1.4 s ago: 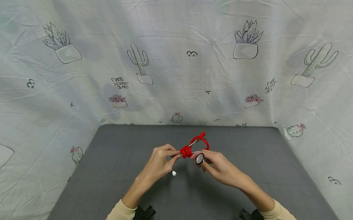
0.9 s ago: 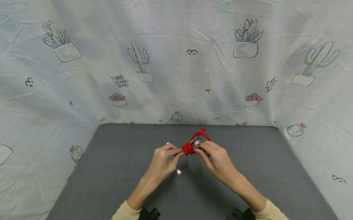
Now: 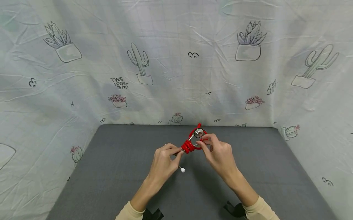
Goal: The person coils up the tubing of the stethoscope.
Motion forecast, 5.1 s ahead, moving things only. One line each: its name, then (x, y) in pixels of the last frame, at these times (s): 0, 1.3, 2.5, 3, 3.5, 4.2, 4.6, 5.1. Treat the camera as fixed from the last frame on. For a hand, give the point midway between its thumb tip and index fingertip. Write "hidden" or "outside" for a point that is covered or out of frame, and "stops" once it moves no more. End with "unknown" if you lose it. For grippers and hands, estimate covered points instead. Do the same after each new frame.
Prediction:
red stethoscope: (189, 145) (190, 149) (187, 147) (188, 158) (188, 161) (189, 161) stops
left hand: (182, 153) (182, 156) (180, 154) (180, 162) (180, 165) (177, 164) stops
right hand: (198, 143) (202, 145) (203, 138) (197, 152) (198, 154) stops

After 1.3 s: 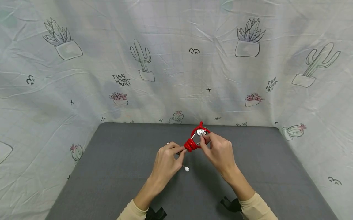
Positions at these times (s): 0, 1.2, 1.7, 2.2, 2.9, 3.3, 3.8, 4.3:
red stethoscope: (191, 144) (189, 143) (189, 155) (189, 158) (191, 158) (191, 158) (193, 158) (193, 155)
left hand: (184, 151) (182, 150) (181, 159) (181, 162) (179, 161) (179, 161) (180, 159) (181, 156)
right hand: (203, 141) (204, 134) (198, 149) (199, 151) stops

